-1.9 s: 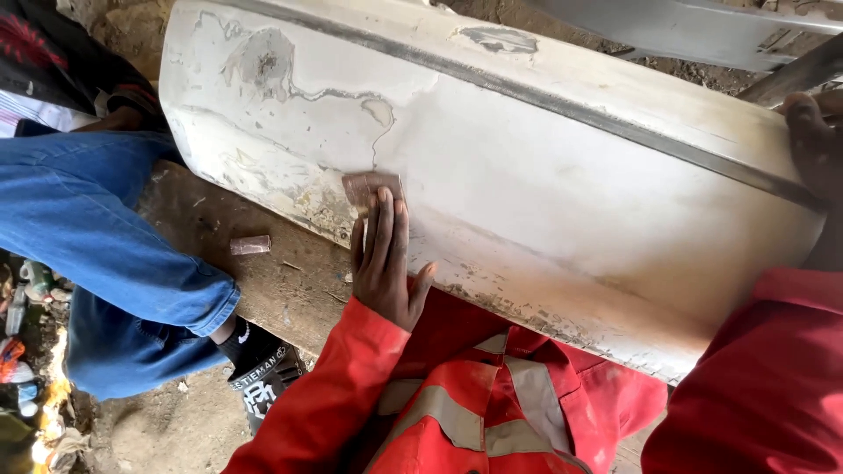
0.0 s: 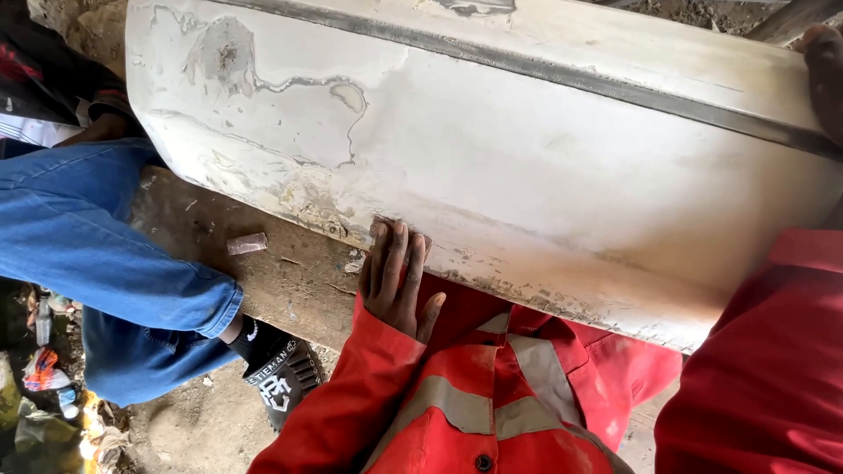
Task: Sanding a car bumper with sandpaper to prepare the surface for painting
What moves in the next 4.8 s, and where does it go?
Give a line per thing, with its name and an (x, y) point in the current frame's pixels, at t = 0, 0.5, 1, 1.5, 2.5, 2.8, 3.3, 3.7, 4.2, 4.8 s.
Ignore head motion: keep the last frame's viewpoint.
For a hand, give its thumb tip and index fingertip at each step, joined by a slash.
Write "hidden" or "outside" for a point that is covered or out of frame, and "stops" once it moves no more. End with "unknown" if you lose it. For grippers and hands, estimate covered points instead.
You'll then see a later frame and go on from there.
brown sandpaper piece: (399, 237) (418, 205) (440, 197) (440, 228) (451, 245) (493, 188) (470, 235) (491, 202) (514, 185) (512, 188)
left hand: (443, 299)/(421, 240) (484, 277)/(444, 206) (500, 273)/(465, 204) (495, 296)/(469, 238) (491, 308)/(478, 253) (542, 271)/(522, 204) (513, 306)/(494, 249) (536, 283)/(518, 219) (561, 272)/(543, 205) (561, 275)/(539, 209)

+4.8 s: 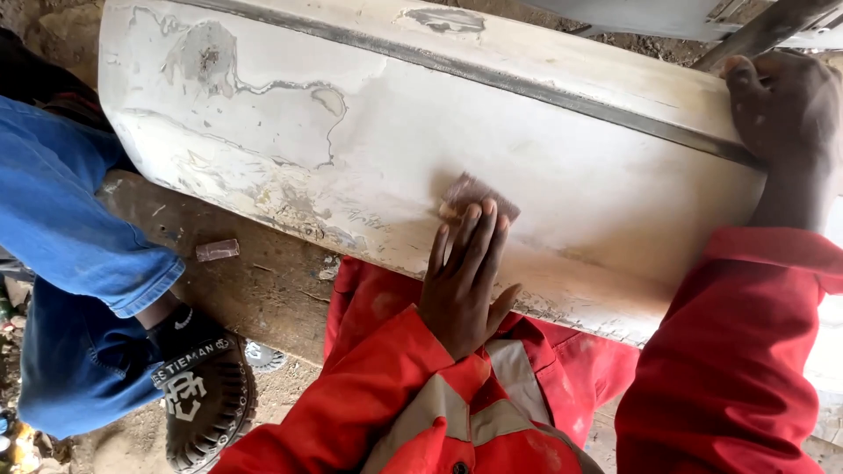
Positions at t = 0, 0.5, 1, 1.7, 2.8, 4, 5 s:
brown sandpaper piece: (479, 201) (444, 241) (456, 158) (427, 216) (417, 214) (431, 161) (523, 134)
left hand: (524, 282)/(504, 221) (478, 312)/(465, 258) (500, 245)/(479, 178) (463, 291)/(449, 234) (478, 292)/(441, 228) (474, 247)/(456, 183) (568, 238)/(550, 158)
right hand: (731, 56)/(737, 84) (731, 56)/(741, 92) (736, 61)/(756, 102) (738, 56)/(730, 74) (744, 59)/(731, 75) (740, 60)/(744, 84) (736, 58)/(737, 75)

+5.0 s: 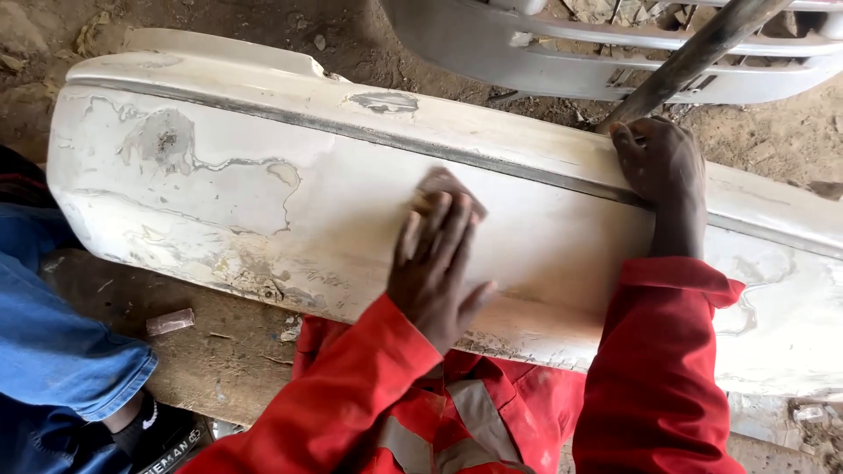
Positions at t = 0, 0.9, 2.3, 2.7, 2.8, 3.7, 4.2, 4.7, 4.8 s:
brown sandpaper piece: (449, 196) (479, 230) hidden hidden hidden hidden (406, 241) (454, 227) (447, 261)
left hand: (497, 282)/(474, 215) (518, 304)/(507, 235) unknown
right hand: (616, 126)/(622, 137) (624, 141)/(626, 150) (587, 126)/(586, 141) (588, 122)/(582, 144) (590, 122)/(582, 142) (598, 148)/(599, 149) (603, 135)/(611, 149) stops

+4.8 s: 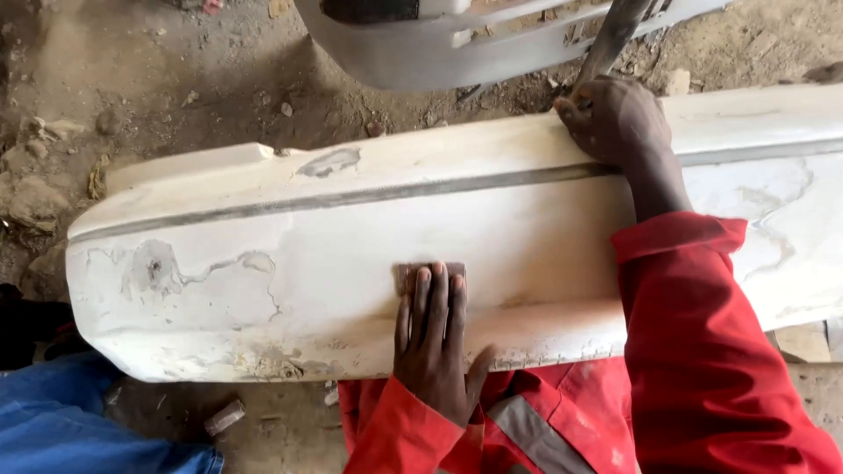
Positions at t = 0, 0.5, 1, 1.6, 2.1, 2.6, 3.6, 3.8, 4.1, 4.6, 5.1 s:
brown sandpaper piece: (429, 279) (446, 225) (478, 239) (491, 235) (482, 250) (468, 241) (430, 245) (407, 193) (440, 236) (429, 178) (439, 189)
left hand: (495, 340)/(457, 274) (525, 293)/(482, 226) (564, 305)/(516, 236) (568, 296)/(525, 227) (559, 307)/(515, 241) (540, 298)/(500, 234) (503, 295)/(461, 235) (493, 251)/(444, 194) (517, 291)/(475, 232) (512, 235)/(467, 179) (526, 255)/(476, 193)

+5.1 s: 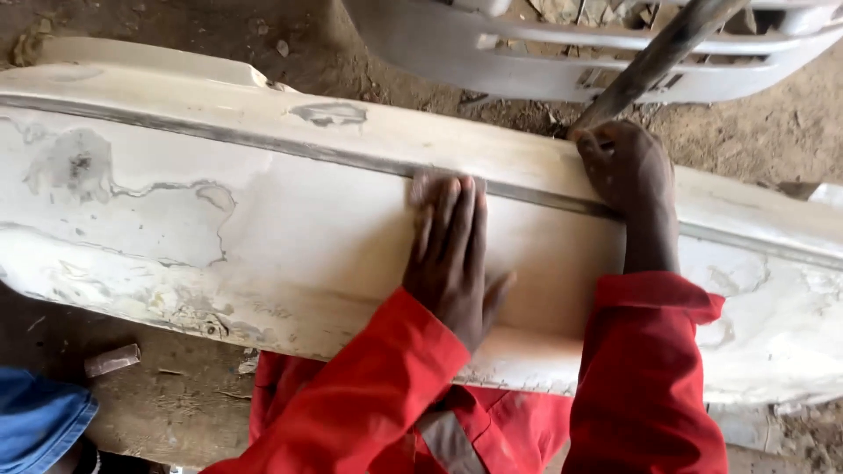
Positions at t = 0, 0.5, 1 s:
brown sandpaper piece: (447, 188) (438, 203) (410, 218)
left hand: (515, 282)/(483, 204) (506, 291)/(480, 216) (478, 305)/(446, 229)

